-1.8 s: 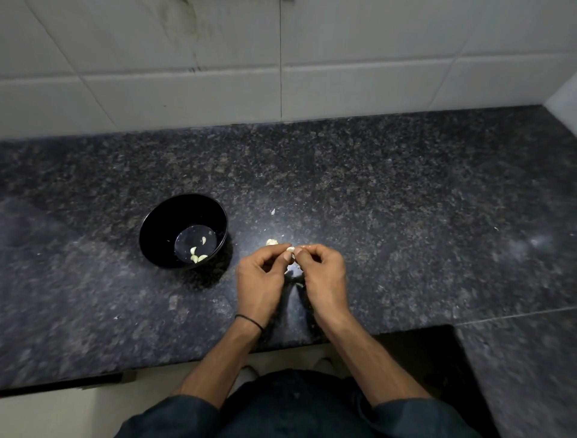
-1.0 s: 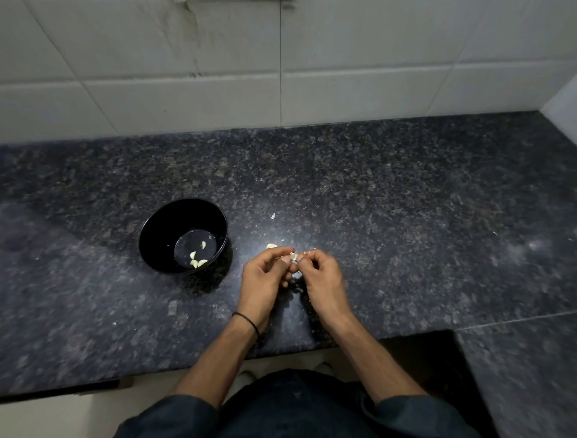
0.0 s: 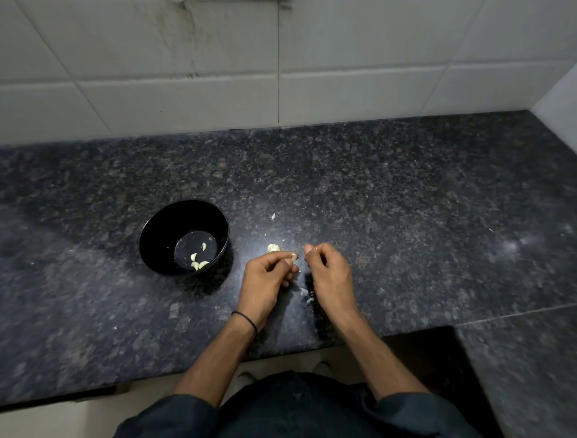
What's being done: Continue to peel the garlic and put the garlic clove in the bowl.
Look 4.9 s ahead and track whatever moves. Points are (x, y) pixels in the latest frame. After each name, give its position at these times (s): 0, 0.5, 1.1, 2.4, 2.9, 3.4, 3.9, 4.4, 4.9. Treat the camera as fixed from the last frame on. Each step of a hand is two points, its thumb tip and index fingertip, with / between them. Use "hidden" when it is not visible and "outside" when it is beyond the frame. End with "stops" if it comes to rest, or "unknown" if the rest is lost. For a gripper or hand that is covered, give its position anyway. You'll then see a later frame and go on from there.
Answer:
small garlic clove: (294, 256) (294, 264) (295, 261) (300, 268) (301, 278) (305, 271) stops
left hand: (289, 261)/(297, 258) (290, 262)/(294, 262) (289, 257)/(294, 270) (297, 268)/(298, 277) (290, 259)/(287, 274) (292, 270)/(299, 263) (299, 269)/(304, 270) stops
right hand: (308, 246)/(308, 263) (297, 253)/(296, 257) (298, 254)/(295, 259) (307, 264)/(303, 263) (307, 271)/(302, 269) (314, 267)/(310, 267) (312, 265)/(307, 266) (312, 266)/(305, 264) (309, 264)/(306, 276)

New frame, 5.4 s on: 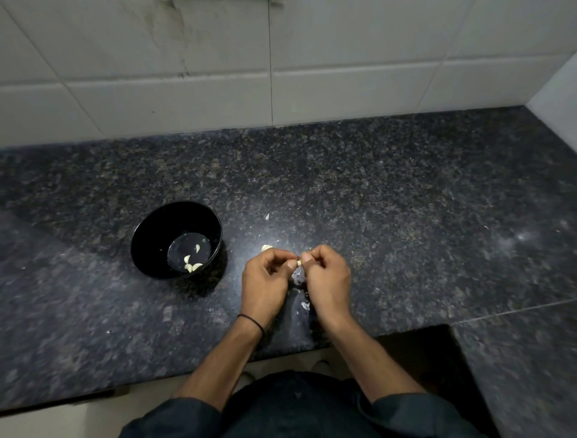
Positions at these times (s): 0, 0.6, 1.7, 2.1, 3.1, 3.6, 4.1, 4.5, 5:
right hand: (305, 257)/(307, 269) (303, 259)/(304, 270) (313, 247)/(307, 259) (316, 245)/(311, 257) (299, 251)/(299, 261) (303, 243)/(304, 268) (299, 248)/(308, 267) (303, 244)/(307, 268) (302, 243)/(309, 267)

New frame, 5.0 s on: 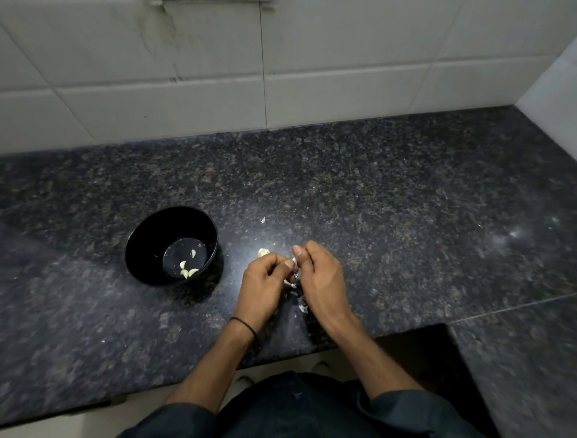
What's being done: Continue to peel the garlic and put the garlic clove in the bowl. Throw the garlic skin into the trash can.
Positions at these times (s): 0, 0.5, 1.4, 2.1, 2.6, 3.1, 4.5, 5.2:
small garlic clove: (294, 262) (292, 256) (296, 262) (294, 258) hidden hidden (249, 276) (249, 276)
bunch of papery garlic skin: hidden hidden hidden hidden (298, 273) (296, 265) (327, 277) (365, 347)
left hand: (289, 262)/(294, 273) (290, 258)/(293, 264) (289, 259)/(297, 264) (288, 261)/(293, 249) (262, 266)/(267, 257) (254, 275)/(256, 267) (267, 303)/(266, 293) (314, 325)/(323, 324)
right hand: (299, 246)/(306, 270) (298, 247)/(303, 273) (300, 248)/(304, 268) (306, 245)/(306, 264) (307, 267)/(296, 267) (312, 270)/(292, 260) (327, 278)/(323, 272) (365, 351)/(372, 339)

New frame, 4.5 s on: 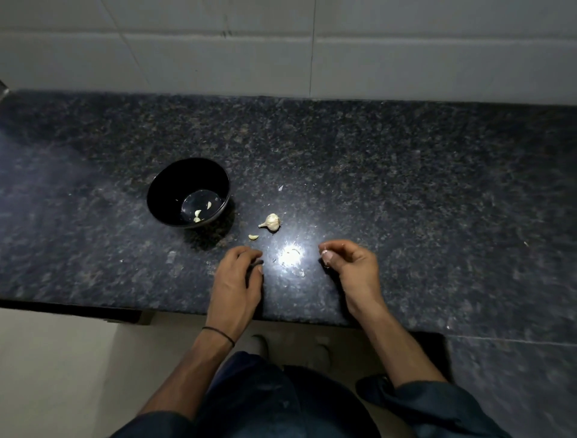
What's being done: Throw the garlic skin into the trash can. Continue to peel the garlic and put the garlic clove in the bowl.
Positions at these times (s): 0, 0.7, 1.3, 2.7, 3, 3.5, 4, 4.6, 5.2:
bunch of papery garlic skin: (325, 256) (342, 330) outside outside hidden hidden hidden hidden hidden
left hand: (259, 264)/(262, 256) (297, 296)/(306, 297) outside outside outside outside outside (246, 248)/(257, 250) (254, 237)/(255, 234)
right hand: (325, 256)/(321, 249) (340, 334)/(350, 325) outside outside outside outside outside (297, 265)/(295, 259) (278, 222)/(275, 208)

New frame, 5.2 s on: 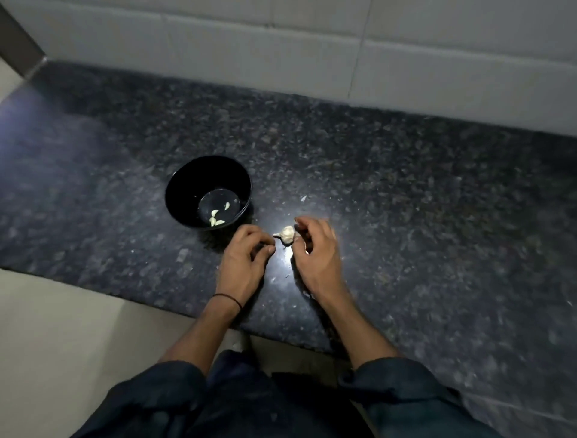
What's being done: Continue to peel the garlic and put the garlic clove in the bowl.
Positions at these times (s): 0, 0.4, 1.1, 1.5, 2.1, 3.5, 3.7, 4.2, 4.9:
garlic bulb with stem: (288, 235) (287, 233) (296, 227) (304, 219) stops
small garlic clove: hidden hidden hidden hidden hidden (323, 241) (306, 238) (293, 255) (316, 251)
left hand: (269, 247)/(271, 245) (258, 231)/(263, 234) (222, 200)/(228, 194) (296, 224)/(300, 206) (299, 223)/(307, 213) (298, 230)/(301, 213) (305, 241)/(307, 237) (291, 257)/(291, 262) (314, 248)/(318, 259)
right hand: (297, 236)/(296, 220) (284, 240)/(284, 222) (291, 231)/(296, 215) (312, 213)/(302, 219) (307, 220)/(301, 212) (330, 241)/(326, 239) (311, 242)/(311, 239) (302, 247)/(296, 263) (328, 242)/(319, 262)

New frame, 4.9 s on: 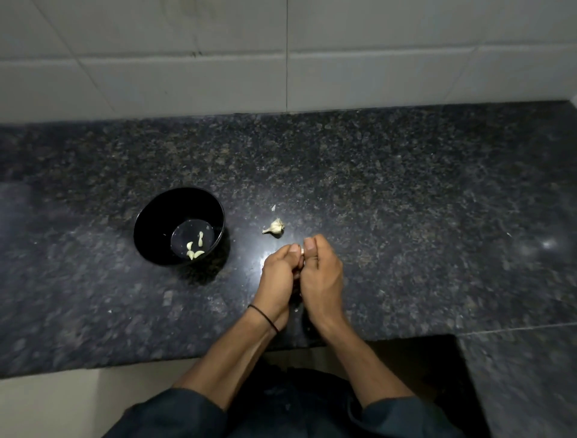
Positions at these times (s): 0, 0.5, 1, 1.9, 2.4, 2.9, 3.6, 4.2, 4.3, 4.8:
small garlic clove: (302, 251) (307, 256) (302, 263) (301, 254) (302, 254) (305, 252) (307, 248) (297, 247) (299, 247) (301, 251)
left hand: (299, 250)/(306, 259) (303, 254)/(305, 270) (296, 260)/(301, 272) (293, 253)/(299, 256) (294, 252)/(300, 257) (297, 250)/(307, 249) (303, 253)/(311, 249) (293, 250)/(303, 250) (294, 251)/(303, 251) (296, 251)/(298, 265)
right hand: (311, 240)/(308, 261) (312, 244)/(314, 263) (308, 259)/(303, 262) (305, 250)/(300, 255) (307, 251)/(304, 258) (311, 250)/(305, 256) (312, 249)/(307, 256) (326, 247)/(322, 257) (323, 243)/(322, 256) (305, 247)/(306, 251)

